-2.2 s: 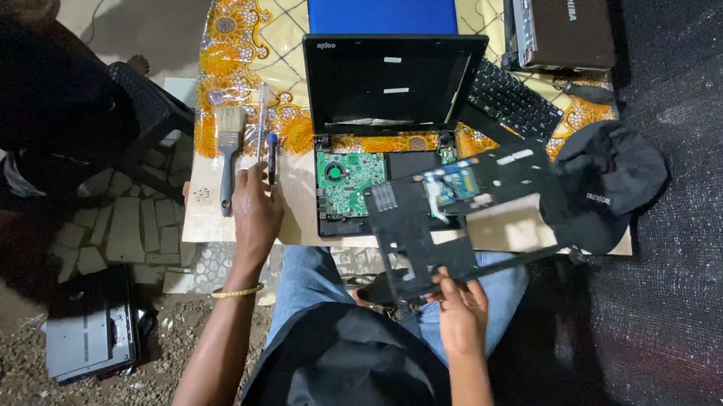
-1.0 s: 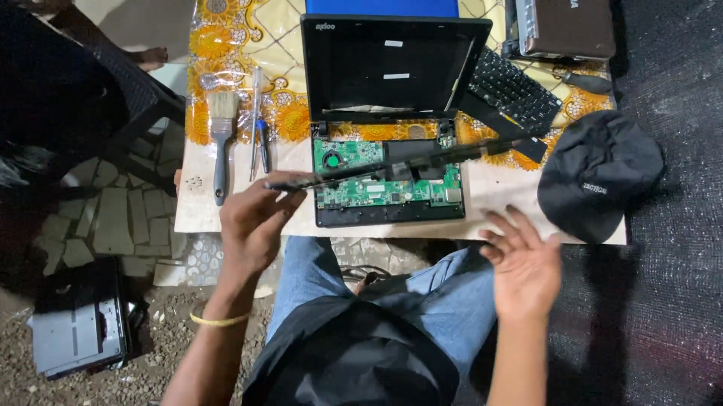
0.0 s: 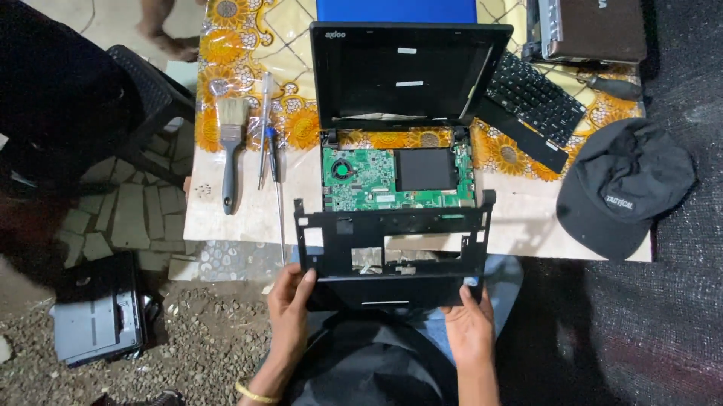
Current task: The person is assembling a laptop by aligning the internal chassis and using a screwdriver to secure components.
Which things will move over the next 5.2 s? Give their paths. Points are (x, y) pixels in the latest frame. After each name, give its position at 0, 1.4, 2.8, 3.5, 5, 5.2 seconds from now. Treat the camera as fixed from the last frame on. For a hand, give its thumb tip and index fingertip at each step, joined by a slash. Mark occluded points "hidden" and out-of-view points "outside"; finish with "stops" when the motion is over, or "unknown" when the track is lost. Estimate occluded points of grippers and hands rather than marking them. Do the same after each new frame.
black laptop palmrest cover: (392, 255) (542, 221) (582, 243) (587, 245) (465, 206) (462, 214)
left hand: (313, 276)/(318, 270) (348, 222)/(341, 188) (363, 202)/(385, 175) (363, 209)/(381, 179) (356, 223)/(358, 200) (288, 221)/(276, 203)
right hand: (463, 293)/(465, 273) (602, 294)/(595, 270) (637, 331)/(632, 313) (641, 333)/(634, 306) (550, 267)/(541, 245) (548, 267)/(539, 242)

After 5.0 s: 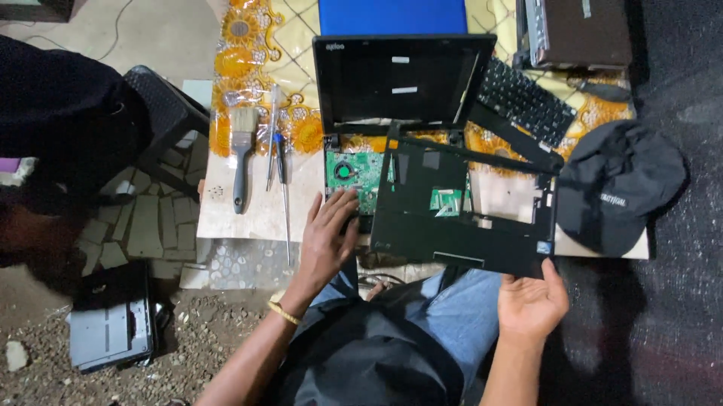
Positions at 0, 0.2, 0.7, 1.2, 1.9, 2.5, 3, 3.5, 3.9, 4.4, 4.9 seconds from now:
black laptop palmrest cover: (463, 208) (460, 215) (456, 222) (449, 216) (439, 215) (420, 209) (413, 191) (406, 189) (408, 185) (408, 180) (411, 178)
left hand: (357, 224)/(359, 202) (292, 223)/(280, 206) (227, 211)/(206, 200) (232, 205)/(212, 195) (230, 212)/(205, 194) (227, 217)/(205, 202) (225, 218)/(203, 199) (226, 216)/(205, 200) (227, 213)/(206, 201) (303, 222)/(275, 179) (347, 210)/(361, 198)
right hand: (547, 265)/(538, 243) (546, 265)/(536, 241) (543, 257)/(533, 241) (535, 248)/(528, 229) (527, 252)/(518, 235) (508, 236)/(501, 219) (501, 220)/(489, 207) (488, 215)/(478, 203) (498, 206)/(488, 201) (493, 198)/(494, 179) (502, 190)/(499, 171)

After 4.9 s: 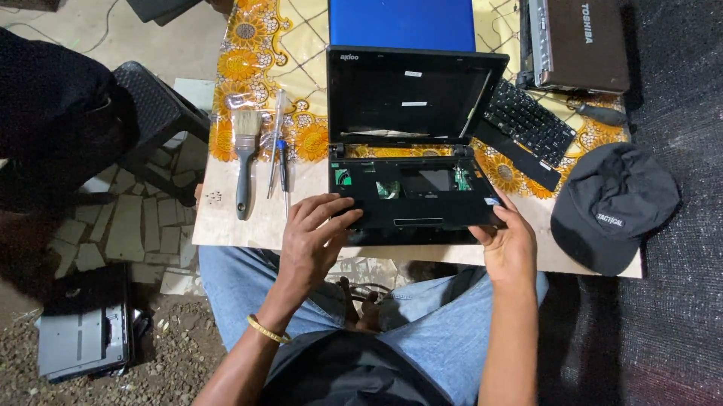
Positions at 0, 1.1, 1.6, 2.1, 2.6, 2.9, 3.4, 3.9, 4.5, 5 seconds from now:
black laptop palmrest cover: (413, 194) (406, 198) (403, 201) (399, 199) (399, 199) (402, 198) (403, 202) (407, 204) (401, 225) (348, 214)
left hand: (350, 224)/(366, 213) (344, 235)/(357, 220) (348, 245)/(355, 227) (354, 246)/(354, 227) (352, 248)/(355, 222) (352, 247)/(355, 221) (353, 247)/(357, 223) (351, 255)/(360, 226) (357, 279)/(357, 260) (204, 274)/(187, 252)
right hand: (501, 210)/(498, 190) (483, 211)/(489, 200) (474, 220)/(484, 208) (468, 219)/(478, 208) (467, 218)/(477, 209) (480, 217)/(483, 208) (479, 225)/(490, 211) (485, 230)/(489, 215) (488, 245)/(486, 230) (520, 216)/(525, 205)

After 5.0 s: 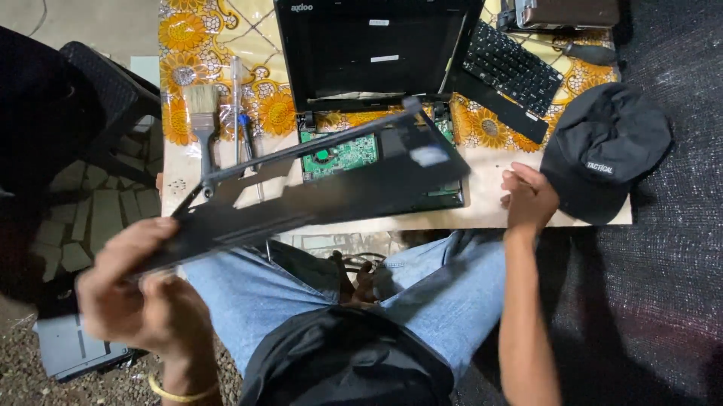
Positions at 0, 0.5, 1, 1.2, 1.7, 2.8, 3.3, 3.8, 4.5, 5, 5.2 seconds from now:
black laptop palmrest cover: (311, 192) (197, 134) (238, 109) (226, 83) (240, 79) stops
long screwdriver with blue-capped black handle: (252, 160) (252, 160) (252, 160) (252, 160) (252, 160) (269, 212) (258, 210) stops
left hand: (157, 270)/(138, 248) (136, 213)/(150, 222) (187, 170)/(199, 174) (180, 137)/(192, 138) (210, 154)/(207, 151) (283, 209)/(270, 220) (261, 212)/(266, 216) (258, 210)/(259, 211) (255, 210)/(255, 211) stops
right hand: (509, 178)/(514, 166) (500, 172)/(506, 165) (510, 169)/(516, 164) (508, 170)/(515, 165) (510, 169)/(516, 165) (520, 169)/(526, 169) (507, 169)/(509, 159) (431, 179)/(433, 169) (464, 182)/(468, 177) (436, 177)/(439, 170) (437, 179)/(441, 174)

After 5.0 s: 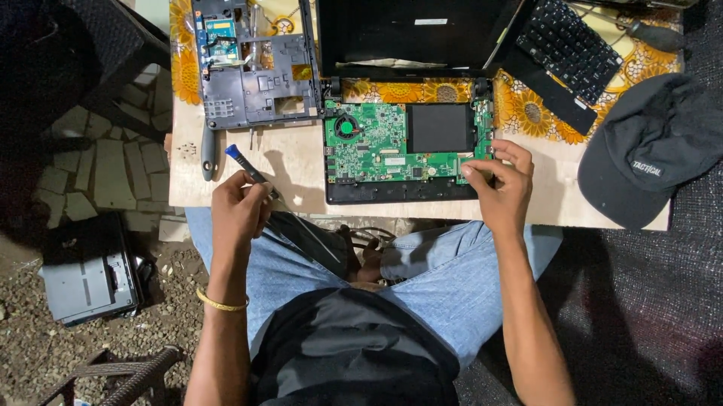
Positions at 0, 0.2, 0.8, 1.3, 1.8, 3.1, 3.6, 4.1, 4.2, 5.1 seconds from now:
long screwdriver with blue-capped black handle: (270, 191) (266, 189) (261, 193) (266, 194) (380, 179) (502, 127) (510, 92) (522, 109) (523, 121) (513, 132)
left hand: (265, 186)/(265, 188) (264, 186)/(263, 186) (264, 185)/(263, 187) (264, 186)/(263, 186) (281, 161)/(286, 154) (496, 143)/(495, 124) (505, 101)/(492, 82) (519, 123)/(515, 86) (515, 134)/(522, 97) (506, 149)/(504, 121)
right hand: (462, 166)/(466, 159) (463, 168)/(468, 163) (461, 170)/(470, 161) (462, 167)/(470, 161) (467, 166)/(470, 158) (465, 177)/(471, 162) (459, 173)/(465, 167) (464, 170)/(472, 158) (469, 175)/(481, 149) (459, 173)/(467, 156)

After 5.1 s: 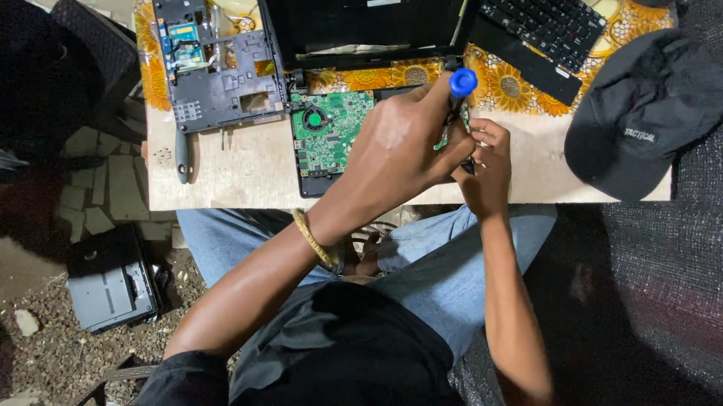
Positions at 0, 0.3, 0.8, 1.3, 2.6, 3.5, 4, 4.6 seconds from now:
long screwdriver with blue-capped black handle: (451, 115) (449, 117) (460, 132) (475, 121) (486, 114) (499, 112) (508, 119) (514, 115)
left hand: (466, 132)/(457, 103) (465, 135)/(458, 104) (467, 144)/(471, 119) (477, 146)/(470, 125) (473, 135)/(480, 112) (495, 134)/(490, 108) (496, 145)/(494, 126) (495, 138)/(502, 116)
right hand: (445, 161)/(451, 142) (449, 167)/(451, 149) (452, 156)/(454, 145) (529, 138)/(527, 61) (479, 119)/(490, 80) (486, 107)/(528, 103) (473, 109)/(518, 113) (501, 121)/(506, 94)

